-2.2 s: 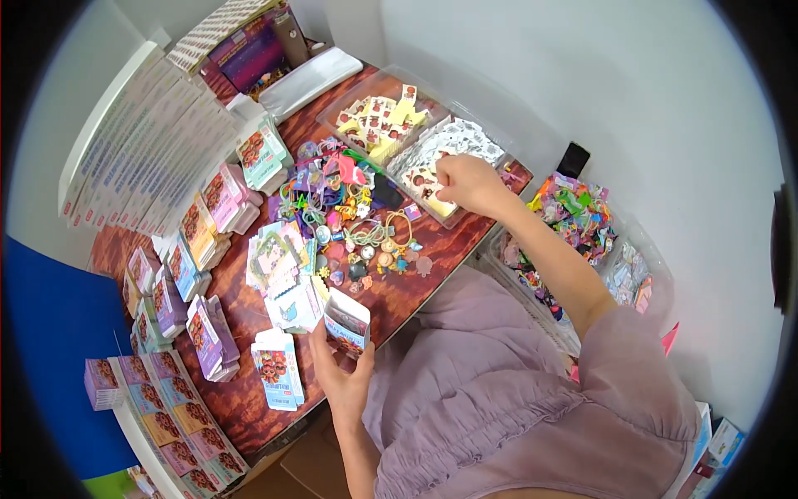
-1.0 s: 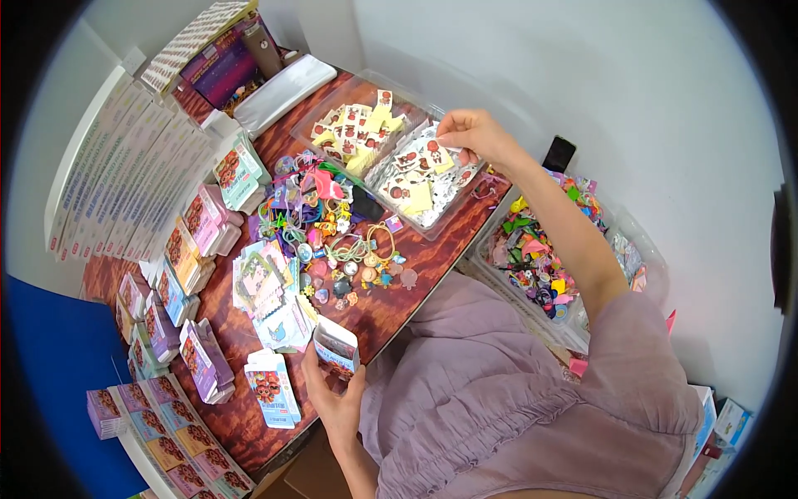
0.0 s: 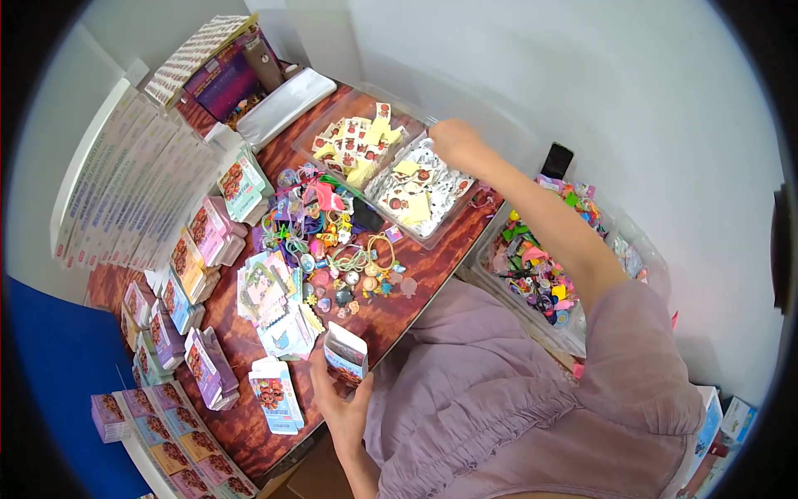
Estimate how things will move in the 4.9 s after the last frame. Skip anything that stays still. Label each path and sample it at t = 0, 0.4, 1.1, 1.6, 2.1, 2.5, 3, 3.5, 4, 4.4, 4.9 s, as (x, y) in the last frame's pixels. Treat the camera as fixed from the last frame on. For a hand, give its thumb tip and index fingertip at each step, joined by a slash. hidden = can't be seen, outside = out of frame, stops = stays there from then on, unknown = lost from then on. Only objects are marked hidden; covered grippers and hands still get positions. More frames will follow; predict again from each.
light blue cartoon box: (345, 357) (337, 364) (344, 363) (355, 375) (351, 375) (337, 385) (350, 393) (348, 377) (372, 381) (379, 378) (380, 389)
left hand: (367, 379)/(324, 347) (355, 387)/(313, 358) (354, 393)/(314, 370) (359, 397)/(317, 377) (353, 401)/(313, 385) (353, 401)/(296, 393) (359, 401)/(302, 406) (369, 402)/(312, 399) (356, 408)/(325, 387) (358, 402)/(325, 386) (354, 407)/(333, 386)
right hand: (440, 143)/(439, 144) (424, 151)/(421, 147) (393, 220)/(393, 221) (342, 370)/(341, 362) (329, 384)/(319, 377) (344, 419)/(325, 409) (353, 431)/(335, 425) (348, 408)/(332, 392) (352, 379)/(337, 370) (351, 381)/(349, 374) (365, 387)/(351, 386)

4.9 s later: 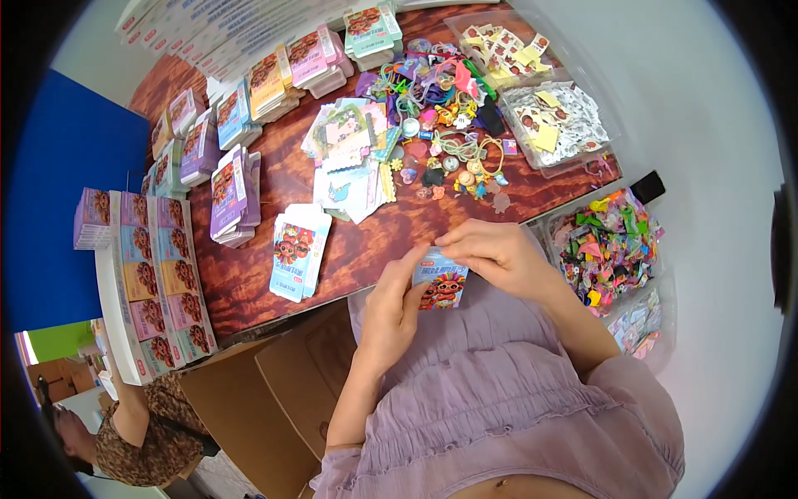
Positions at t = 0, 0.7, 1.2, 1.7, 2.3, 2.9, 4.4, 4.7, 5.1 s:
light blue cartoon box: (439, 282) (242, 295) stops
light blue cartoon box: (293, 252) (277, 270) (301, 305) (373, 309) (398, 267) (408, 285) (399, 287) (322, 256) (331, 247)
green and pink scalloped card: (344, 132) (344, 132) (344, 132) (344, 132) (344, 132) (344, 132) (344, 132) (344, 132) (323, 112)
left hand: (420, 284)/(416, 245) (230, 297)/(206, 285) (327, 340)/(327, 304) (376, 319)/(387, 276) (380, 279)/(378, 248) (403, 294)/(369, 254) (377, 282)/(367, 241) (366, 260)/(295, 224) (350, 269)/(307, 235)
right hand: (460, 262)/(445, 252) (302, 259)/(292, 241) (314, 293)/(304, 287) (379, 289)/(362, 269) (413, 240)/(413, 232) (419, 267)/(417, 255) (410, 248)/(402, 241) (340, 210)/(343, 211) (336, 121)/(339, 110)

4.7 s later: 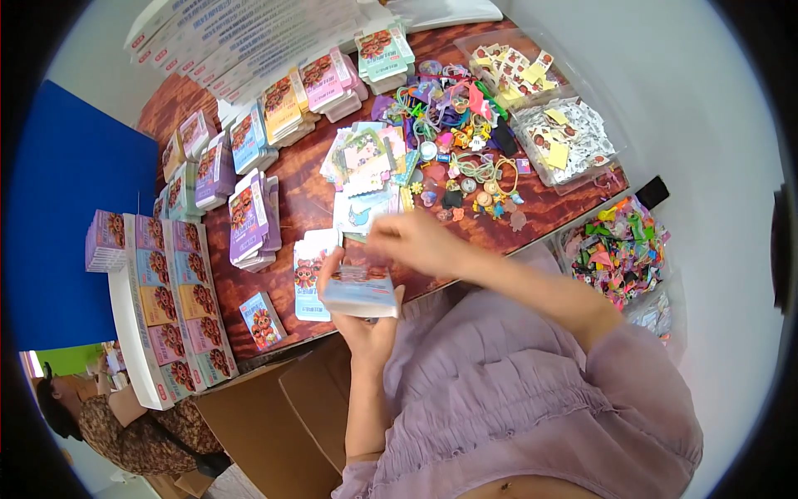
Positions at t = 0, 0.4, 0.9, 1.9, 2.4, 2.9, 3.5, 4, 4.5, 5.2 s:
light blue cartoon box: (362, 287) (365, 277) (348, 285) (381, 287) (412, 283) (420, 283) (411, 276) (398, 278) (387, 281) (365, 346)
green and pink scalloped card: (365, 153) (342, 142) (339, 161) (400, 190) (451, 243) (431, 252) (412, 260) (402, 265) (385, 270) hidden
pale green cord loop: (475, 167) (475, 167) (475, 167) (475, 167) (475, 167) (475, 167) (482, 170) (482, 281) hidden hidden
pale green cord loop: hidden hidden hidden hidden hidden (509, 164) (492, 169) (514, 154) hidden hidden
left hand: (401, 288)/(334, 258) (383, 296)/(339, 266) (374, 309)/(327, 278) (398, 310)/(356, 274) (419, 302)/(387, 259) (430, 301)/(402, 255) (423, 305)/(384, 263) (414, 307)/(372, 264) (406, 309)/(365, 269) (394, 371)/(345, 334)
right hand: (372, 242)/(374, 242) (358, 152)/(360, 141) (343, 176)/(353, 155) (420, 162)/(419, 158) (478, 207)/(473, 197) (437, 261)/(439, 244) (501, 165)/(502, 161) (523, 136)/(517, 134) (486, 306)/(483, 305) (467, 292)/(459, 280)

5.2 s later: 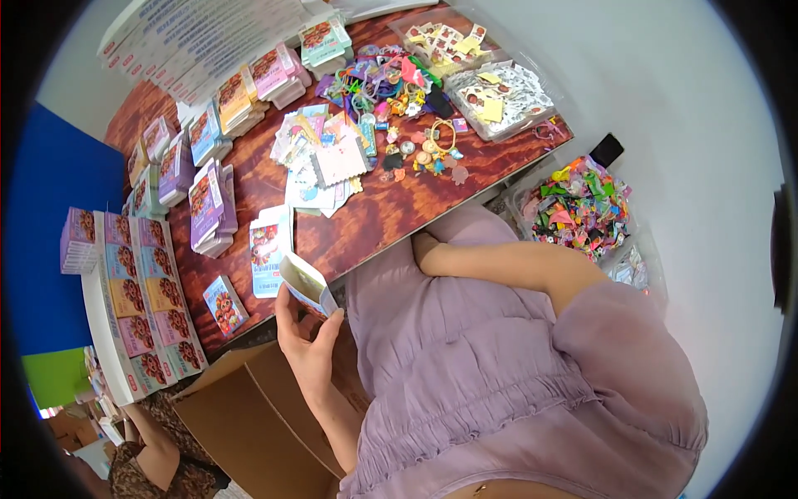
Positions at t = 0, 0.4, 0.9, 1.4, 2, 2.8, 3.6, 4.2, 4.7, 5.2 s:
light blue cartoon box: (307, 288) (308, 303) (330, 273) (362, 231) (392, 202) (410, 208) (400, 215) (407, 193) (399, 166) (380, 167)
pale green cord loop: hidden hidden (467, 222) hidden hidden (457, 193) hidden hidden hidden hidden
pink flower-shaped charm: (459, 175) (459, 175) (459, 175) (459, 175) (461, 175) (420, 188) hidden hidden hidden hidden
left hand: (338, 313)/(287, 279) (336, 329)/(290, 293) (354, 304)/(311, 262) (384, 264)/(340, 223) (409, 232)/(371, 185) (417, 234)/(388, 188) (416, 233)/(384, 188) (423, 211)/(389, 171) (425, 191)/(377, 153) (409, 188)/(360, 155)
right hand: (424, 255)/(415, 245) (432, 255)/(432, 248) (480, 239)/(489, 236) (460, 171)/(466, 155) (472, 171)/(479, 152) (434, 154)/(434, 162) (417, 192)/(398, 179) (434, 164)/(419, 146) (517, 86)/(520, 77) (514, 72)/(517, 76)

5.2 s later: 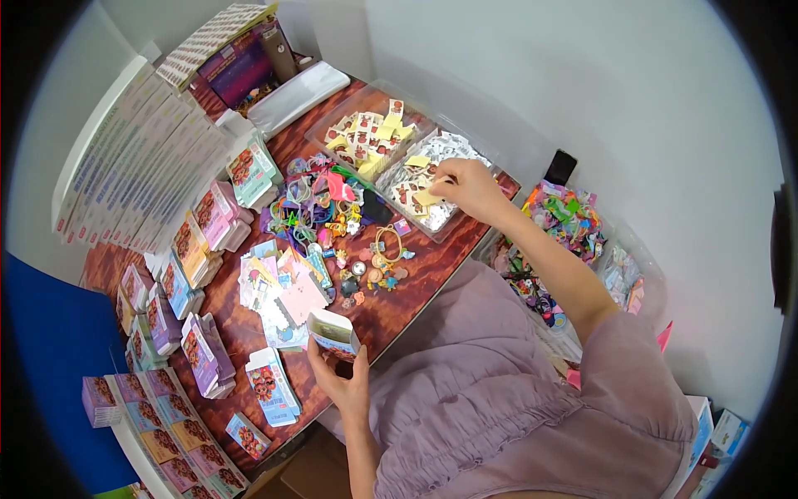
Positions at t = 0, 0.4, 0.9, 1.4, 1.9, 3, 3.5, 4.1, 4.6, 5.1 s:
light blue cartoon box: (333, 338) (330, 337) (329, 339) (328, 340) (343, 336) (369, 327) (349, 346) (343, 345) (378, 353) (383, 362)
small white sticker: hidden hidden hidden (438, 144) (420, 197) (374, 306) hidden hidden hidden hidden
left hand: (362, 349)/(313, 332) (357, 351)/(311, 331) (355, 352)/(309, 334) (352, 354)/(305, 336) (365, 353)/(316, 335) (379, 343)/(338, 319) (365, 359)/(320, 342) (371, 357)/(322, 345) (380, 370)/(336, 340) (382, 371)/(348, 343)
right hand: (429, 193)/(435, 191) (431, 160)/(451, 174) (440, 153)/(445, 147) (438, 147)/(450, 159) (425, 201)/(430, 202) (379, 308)/(390, 306) (350, 339)/(341, 326) (350, 341)/(337, 335) (385, 329)/(377, 322) (387, 337)/(376, 335)

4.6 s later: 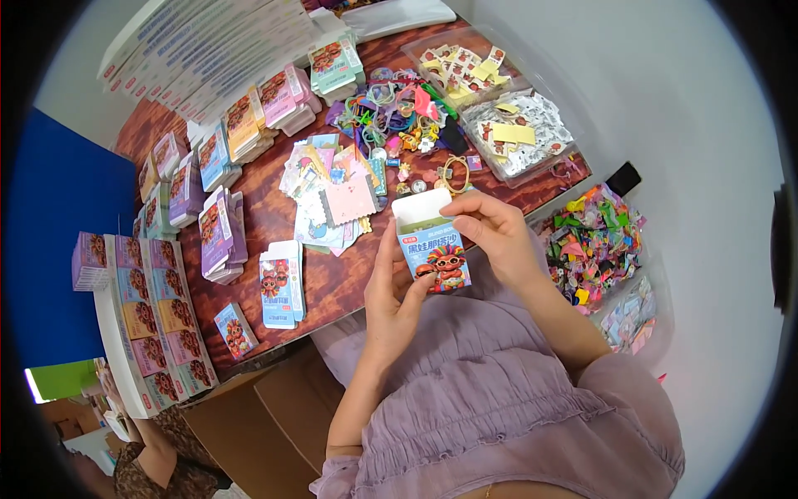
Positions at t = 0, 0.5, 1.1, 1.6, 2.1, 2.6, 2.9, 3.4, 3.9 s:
light blue cartoon box: (435, 253) (434, 265) (435, 268) (438, 268) (443, 271) (431, 282) (416, 289) (331, 338) (208, 341)
left hand: (428, 275)/(391, 223) (427, 278)/(401, 234) (425, 288)/(394, 231) (428, 285)/(404, 229) (430, 288)/(411, 234) (426, 295)/(405, 245) (414, 297)/(395, 246) (401, 332)/(345, 282) (243, 327)/(191, 323)
right hand: (455, 226)/(448, 216) (453, 237)/(442, 230) (444, 238)/(440, 239) (461, 249)/(451, 234) (455, 244)/(461, 249) (450, 257)/(450, 257) (447, 267)/(438, 265) (391, 292)/(382, 280) (376, 297)/(372, 297)

